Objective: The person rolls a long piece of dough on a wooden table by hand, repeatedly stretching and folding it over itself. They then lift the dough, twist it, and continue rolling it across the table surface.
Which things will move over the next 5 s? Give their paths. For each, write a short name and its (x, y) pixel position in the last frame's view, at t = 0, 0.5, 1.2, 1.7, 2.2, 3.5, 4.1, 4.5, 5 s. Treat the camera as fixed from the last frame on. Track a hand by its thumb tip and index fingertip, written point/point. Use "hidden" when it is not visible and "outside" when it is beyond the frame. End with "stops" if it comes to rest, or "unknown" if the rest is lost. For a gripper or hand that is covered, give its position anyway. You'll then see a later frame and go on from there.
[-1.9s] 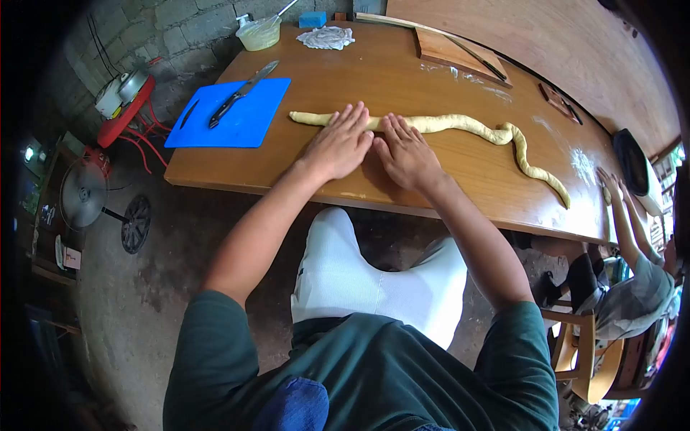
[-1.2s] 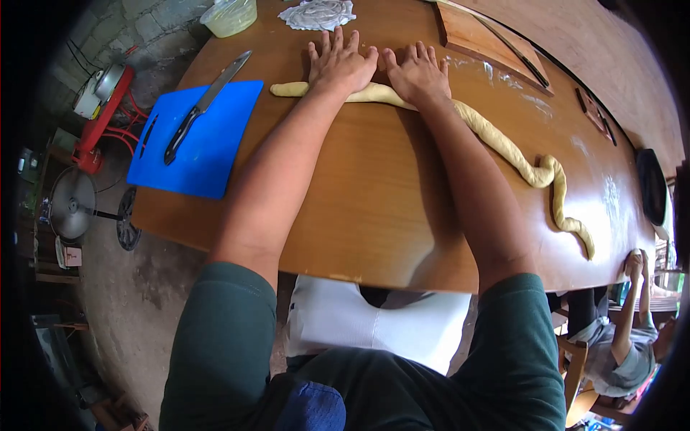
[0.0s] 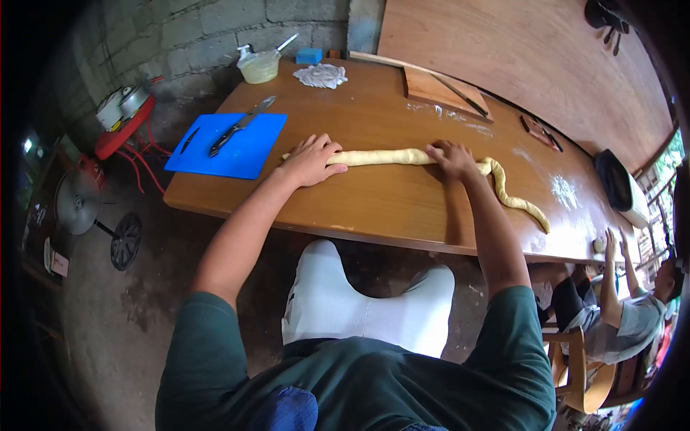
long yellow dough rope: (420, 157) (418, 179) (389, 133) (427, 138) (425, 170) (411, 145) (413, 141) (412, 164) (423, 177)
left hand: (342, 165)/(338, 151) (323, 172)/(330, 148) (364, 103)/(350, 94) (367, 104)/(365, 98) (344, 166)/(341, 152) (410, 126)/(404, 113) (414, 111)/(402, 105) (411, 168)/(400, 147) (351, 174)/(331, 164)
right hand: (426, 148)/(435, 134) (417, 191)/(425, 173) (382, 109)/(404, 101) (382, 107)/(390, 105) (434, 148)/(438, 136) (415, 120)/(432, 117) (413, 113)/(420, 115) (409, 175)/(415, 158) (450, 178)/(463, 177)

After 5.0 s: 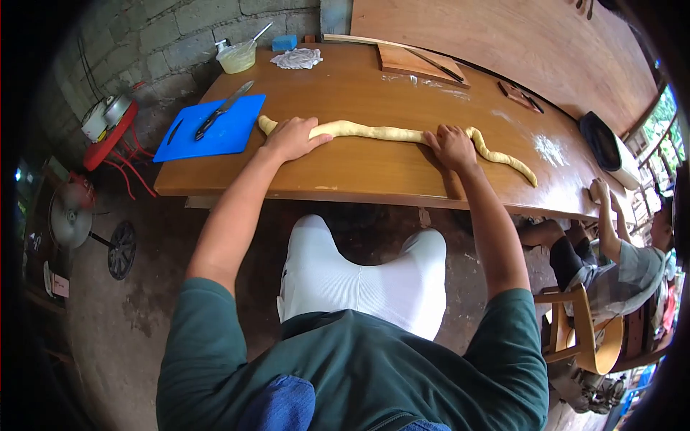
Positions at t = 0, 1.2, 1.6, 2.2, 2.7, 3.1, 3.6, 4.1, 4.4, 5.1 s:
long yellow dough rope: (401, 135) (376, 108) (371, 110) (391, 139) (409, 134) (391, 125) (386, 109) (390, 111) (400, 118) (379, 137)
left hand: (331, 136)/(311, 131) (324, 73)/(317, 63) (328, 83)/(322, 79) (367, 162)/(366, 146) (312, 139)/(309, 123) (313, 114)/(308, 100) (317, 74)/(308, 64) (318, 88)/(313, 78) (312, 125)/(313, 104) (286, 133)/(284, 125)
right hand: (427, 134)/(441, 134) (368, 75)/(382, 71) (364, 84)/(373, 83) (402, 140)/(403, 132) (343, 152)/(343, 137) (310, 109)/(332, 98) (320, 67)/(337, 64) (317, 81)/(332, 77) (317, 122)/(331, 109) (379, 119)/(392, 126)

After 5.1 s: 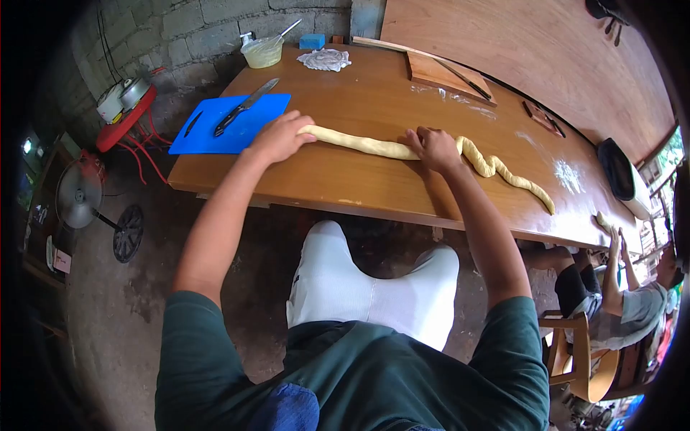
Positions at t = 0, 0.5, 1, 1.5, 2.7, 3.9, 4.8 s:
long yellow dough rope: (408, 153) (414, 142) (408, 116) (411, 113) (423, 142) (418, 131) (420, 159)
left hand: (313, 139)/(311, 131) (347, 138)/(340, 116) (348, 80)/(339, 69) (351, 87)/(351, 80) (405, 142)/(396, 122) (407, 113)/(402, 95) (311, 146)/(316, 140)
right hand: (409, 134)/(420, 142) (349, 140)/(376, 120) (355, 79)/(372, 73) (359, 82)/(365, 82) (415, 146)/(437, 134) (420, 106)/(432, 105) (458, 177)/(469, 159)

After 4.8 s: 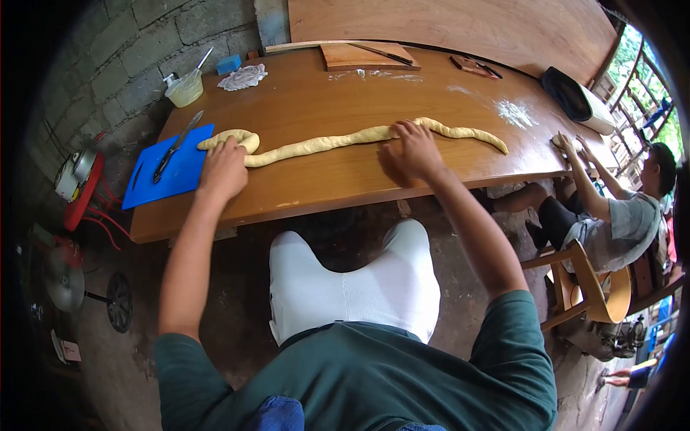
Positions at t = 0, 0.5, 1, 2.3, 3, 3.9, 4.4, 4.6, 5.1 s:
long yellow dough rope: (343, 141) (343, 120) (349, 106) (341, 149) (349, 149) (333, 101) (341, 106) (338, 109) (346, 145)
left hand: (237, 164)/(242, 157) (319, 110)/(305, 99) (319, 81)/(308, 74) (284, 159)/(284, 122) (296, 153)/(286, 157) (332, 77)/(321, 71) (333, 93)/(322, 86) (334, 108)/(327, 101) (265, 143)/(260, 125)
right hand: (388, 147)/(396, 125) (351, 108)/(377, 99) (348, 69)/(359, 69) (357, 151)/(363, 129) (411, 142)/(412, 146) (351, 73)/(361, 73) (340, 90)/(346, 84) (338, 109)/(346, 99) (379, 158)/(388, 147)

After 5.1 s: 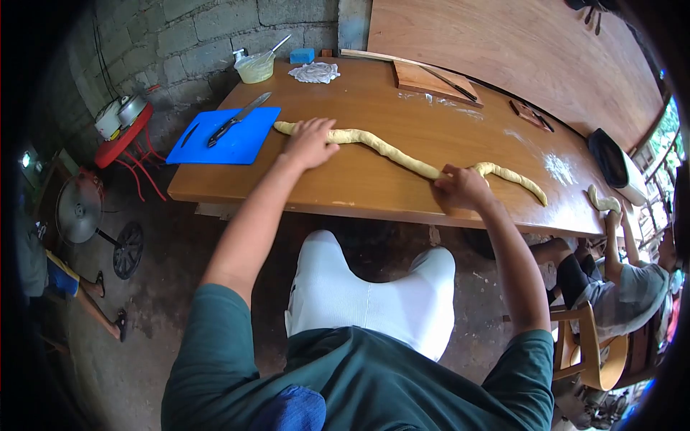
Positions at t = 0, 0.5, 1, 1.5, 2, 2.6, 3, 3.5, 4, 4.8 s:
long yellow dough rope: (410, 163) (394, 150) (407, 139) (375, 118) (400, 120) (397, 139) (407, 157) (422, 148) (386, 122) (417, 133)
left hand: (332, 140)/(332, 122) (312, 155)/(308, 145) (351, 129)/(343, 116) (351, 89)/(341, 78) (356, 95)/(353, 92) (349, 146)/(341, 137) (325, 160)/(322, 141) (364, 131)/(358, 114) (362, 91)/(350, 82) (361, 143)/(352, 124)
right hand: (437, 183)/(445, 175) (462, 153)/(467, 145) (355, 135)/(380, 119) (356, 91)/(374, 87) (363, 93)/(371, 93) (369, 149)/(379, 140) (418, 165)/(426, 159) (368, 128)/(382, 122) (369, 89)/(379, 91) (365, 139)/(373, 130)

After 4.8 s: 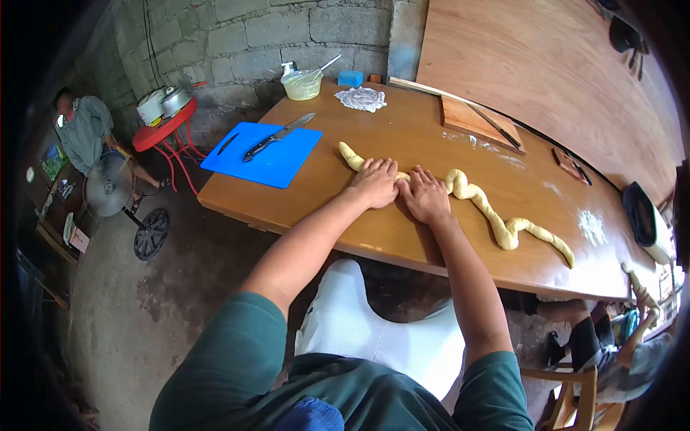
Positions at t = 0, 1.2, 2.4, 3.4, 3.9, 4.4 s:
long yellow dough rope: (457, 181) (458, 182) (443, 180) (448, 204) (449, 199) (471, 194)
left hand: (398, 184)/(392, 162) (393, 141)/(380, 131) (376, 206)/(367, 182) (363, 151)/(362, 137) (372, 134)/(369, 119) (365, 180)/(364, 168)
right hand: (403, 182)/(413, 172) (395, 145)/(413, 141) (395, 192)/(403, 181) (370, 154)/(391, 147) (382, 127)/(390, 130) (370, 196)/(378, 177)

